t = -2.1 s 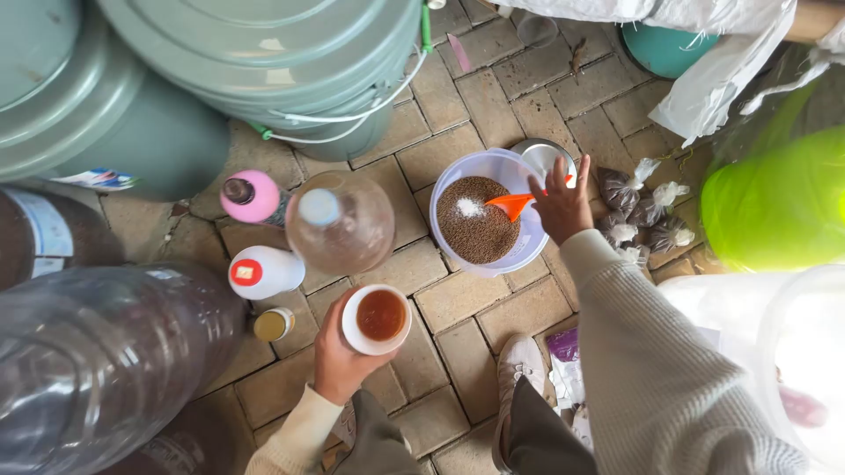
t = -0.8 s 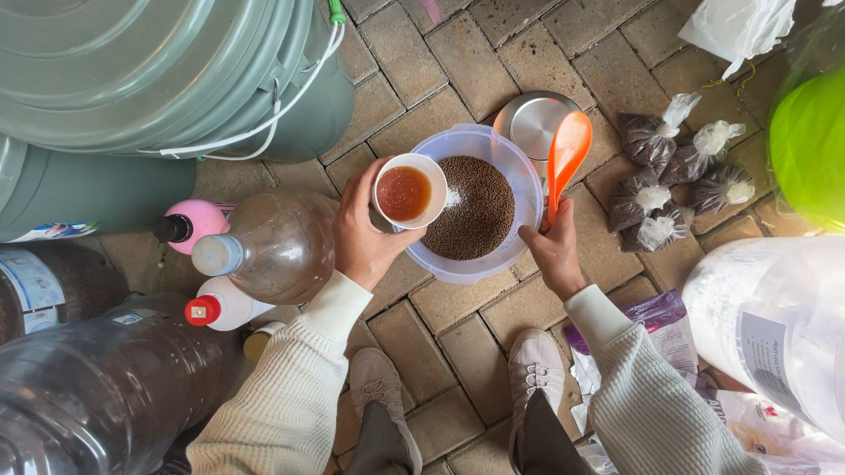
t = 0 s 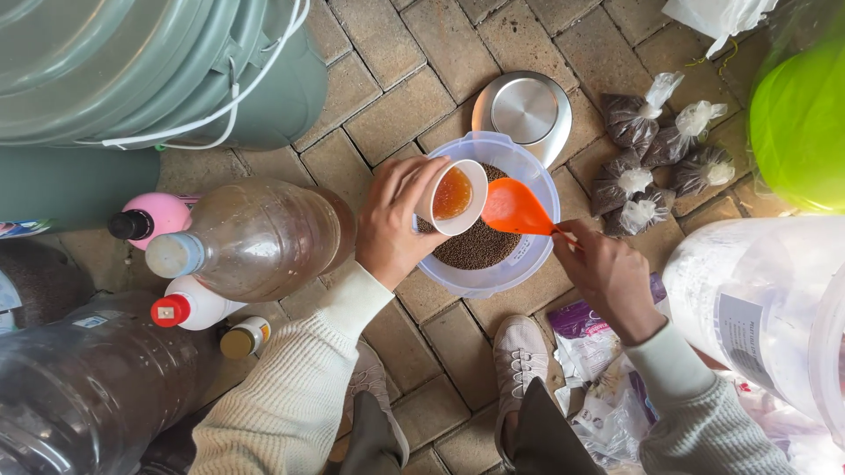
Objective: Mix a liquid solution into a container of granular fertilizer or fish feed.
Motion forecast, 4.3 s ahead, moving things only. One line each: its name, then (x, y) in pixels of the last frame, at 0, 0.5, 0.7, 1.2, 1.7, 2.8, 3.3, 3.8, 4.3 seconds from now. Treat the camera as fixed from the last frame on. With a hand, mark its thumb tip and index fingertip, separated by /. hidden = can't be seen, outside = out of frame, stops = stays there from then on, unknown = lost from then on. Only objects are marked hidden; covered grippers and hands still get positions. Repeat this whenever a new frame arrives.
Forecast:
white paper cup: (450, 198) (464, 195) (460, 192) (422, 196) (419, 197) (448, 203) (459, 194) (429, 193) (393, 241)
orange plastic spoon: (523, 214) (515, 221) (513, 221) (502, 203) (497, 216) (515, 226) (513, 205) (509, 244) (498, 223)
left hand: (450, 229)/(441, 158) (454, 229)/(464, 158) (452, 226)/(460, 156) (427, 229)/(407, 157) (420, 233)/(403, 160) (438, 233)/(446, 166) (448, 227)/(455, 160) (430, 225)/(416, 155) (419, 268)/(366, 207)
right hand: (558, 239)/(562, 233) (544, 245)/(551, 236) (545, 246)/(551, 238) (533, 223)/(535, 209) (534, 218)/(525, 215) (549, 238)/(551, 232) (541, 215)/(544, 214) (547, 247)/(523, 235) (531, 234)/(531, 231)

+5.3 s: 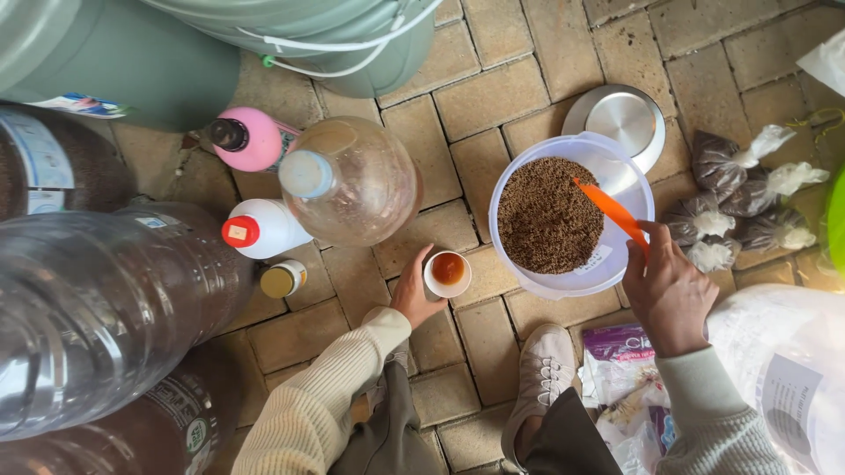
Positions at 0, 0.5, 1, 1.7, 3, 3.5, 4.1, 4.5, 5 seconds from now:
white paper cup: (446, 274) (463, 267) stops
orange plastic spoon: (614, 211) (623, 210) (536, 198) (538, 185) (566, 184) (557, 185) (560, 229) (560, 192) (554, 195)
translucent plastic bowl of brown pellets: (572, 215) (572, 215) (572, 215) (572, 215) (597, 217) (598, 208) (583, 224) (590, 216) (589, 211)
left hand: (447, 299)/(429, 245) (362, 176)/(312, 135) (309, 121)/(261, 135) (347, 164)/(287, 152) (532, 241)/(514, 195) (526, 191)/(533, 149) (507, 227)/(502, 197) (521, 199)/(521, 174) (521, 197)/(521, 173)
right hand: (636, 240)/(646, 228) (645, 240)/(648, 216) (558, 213)/(560, 212) (563, 199)/(559, 192) (596, 204)/(587, 182) (587, 203)/(584, 186) (601, 233)/(577, 215) (587, 209)/(572, 186) (588, 208)/(569, 184)

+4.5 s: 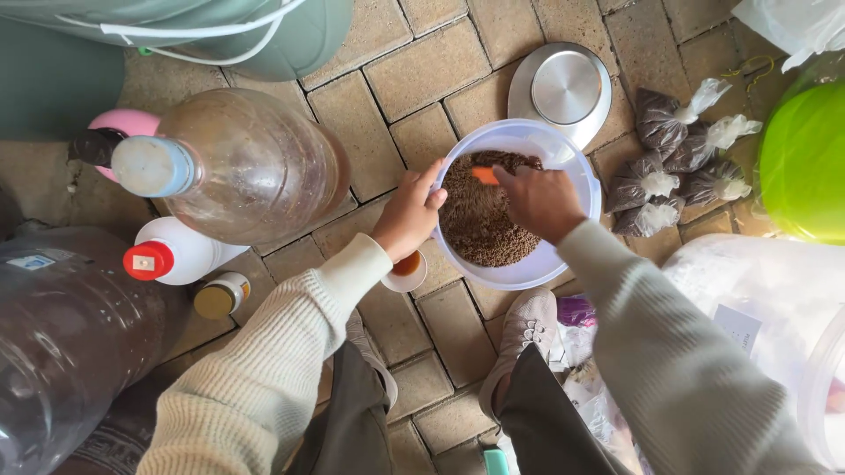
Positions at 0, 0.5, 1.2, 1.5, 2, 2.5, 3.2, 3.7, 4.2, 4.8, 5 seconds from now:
orange plastic spoon: (488, 175) (482, 180) (472, 174) (521, 175) (492, 156) (479, 172) (507, 194) (504, 169) (521, 156) (542, 161) (492, 152)
translucent plastic bowl of brown pellets: (515, 205) (502, 199) (507, 196) (509, 196) (523, 197) (525, 197) (518, 203) (530, 195) (527, 187) (507, 183) (516, 181)
left hand: (444, 190)/(443, 161) (443, 189)/(443, 160) (444, 172)/(447, 145) (447, 174)/(447, 147) (446, 171)/(445, 142) (443, 175)/(442, 148) (446, 241)/(415, 193) (442, 182)/(437, 132) (448, 171)/(444, 127) stops
right hand: (518, 193)/(501, 168) (518, 191)/(498, 166) (519, 191)/(497, 168) (541, 207)/(535, 173) (529, 177)/(515, 151) (513, 194)/(503, 170) (538, 211)/(533, 210) (536, 171)/(520, 161) (554, 162)/(545, 142) (557, 184)/(558, 180) (512, 171)/(505, 152)

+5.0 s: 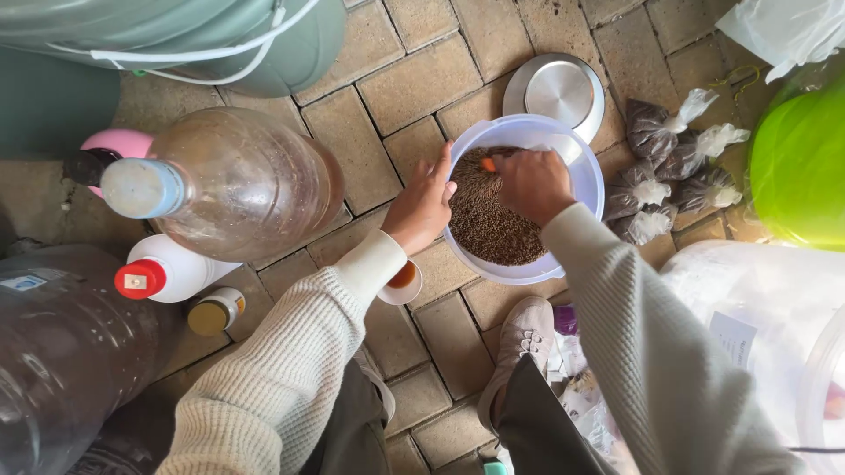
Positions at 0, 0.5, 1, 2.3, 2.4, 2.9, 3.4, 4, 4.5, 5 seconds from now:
orange plastic spoon: (490, 164) (477, 182) (490, 231) (501, 196) (507, 181) (525, 196) (528, 196) (542, 162) (514, 177) (485, 193)
right hand: (511, 182)/(503, 164) (519, 200)/(496, 170) (531, 214)/(492, 211) (538, 206)/(516, 181) (546, 197)/(526, 170) (565, 216)/(552, 191) (562, 215)/(567, 209) (563, 186)/(562, 162) (520, 216)/(488, 205) (525, 194)/(490, 181)

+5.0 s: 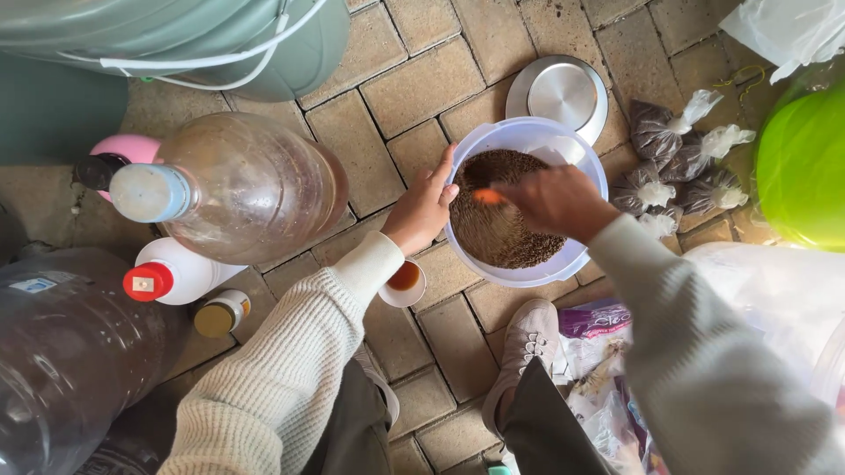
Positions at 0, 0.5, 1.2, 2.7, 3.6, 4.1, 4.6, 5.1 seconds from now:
white paper cup: (401, 282) (401, 282) (401, 282) (401, 282) (391, 292) (435, 274) (513, 199) (495, 153)
orange plastic spoon: (490, 197) (491, 205) (490, 163) (501, 151) (515, 219) (545, 219) (588, 206) (608, 200)
translucent plastic bowl of brown pellets: (526, 202) (520, 203) (513, 208) (506, 208) (513, 211) stops
left hand: (455, 185)/(452, 142) (461, 241)/(431, 194) (451, 203)/(417, 162) (402, 323)/(364, 236) (405, 317)/(383, 269) (440, 301)/(384, 226) (470, 232)/(474, 153) (454, 192)/(476, 116)
right hand: (530, 198)/(494, 184) (522, 202)/(492, 196) (529, 177)/(510, 152) (539, 179)/(521, 152) (551, 250)/(539, 222) (589, 242)/(568, 211) (610, 243)/(618, 212) (627, 240)/(643, 203)

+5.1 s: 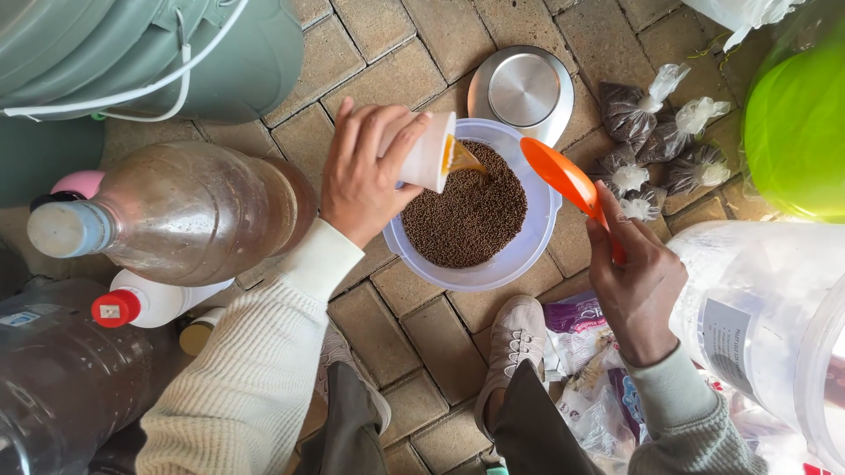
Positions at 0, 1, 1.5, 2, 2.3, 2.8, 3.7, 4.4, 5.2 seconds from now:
white paper cup: (422, 152) (362, 252) (332, 268) (299, 265) (299, 265) (299, 265) (299, 265) (299, 265) hidden
orange plastic spoon: (570, 183) (508, 193) (505, 183) (503, 191) (450, 189) (457, 178) (474, 207) (439, 177) (432, 190)
translucent plastic bowl of brown pellets: (473, 205) (473, 205) (473, 205) (465, 224) (463, 223) (475, 202) (467, 211) (461, 207) (456, 220)
left hand: (421, 190)/(424, 113) (418, 276)/(361, 203) (370, 282)/(330, 248) (356, 301)/(334, 278) (420, 270)/(407, 240) (415, 184)/(420, 155) (414, 178)/(422, 153) (413, 246)/(385, 204) (408, 177)/(431, 137)
right hand: (593, 223)/(605, 183) (536, 211)/(531, 185) (543, 196)/(527, 176) (535, 217)/(514, 198) (482, 204)/(455, 181) (489, 197)/(466, 170) (512, 204)/(477, 199) (469, 191)/(459, 172) (471, 209)/(446, 183)

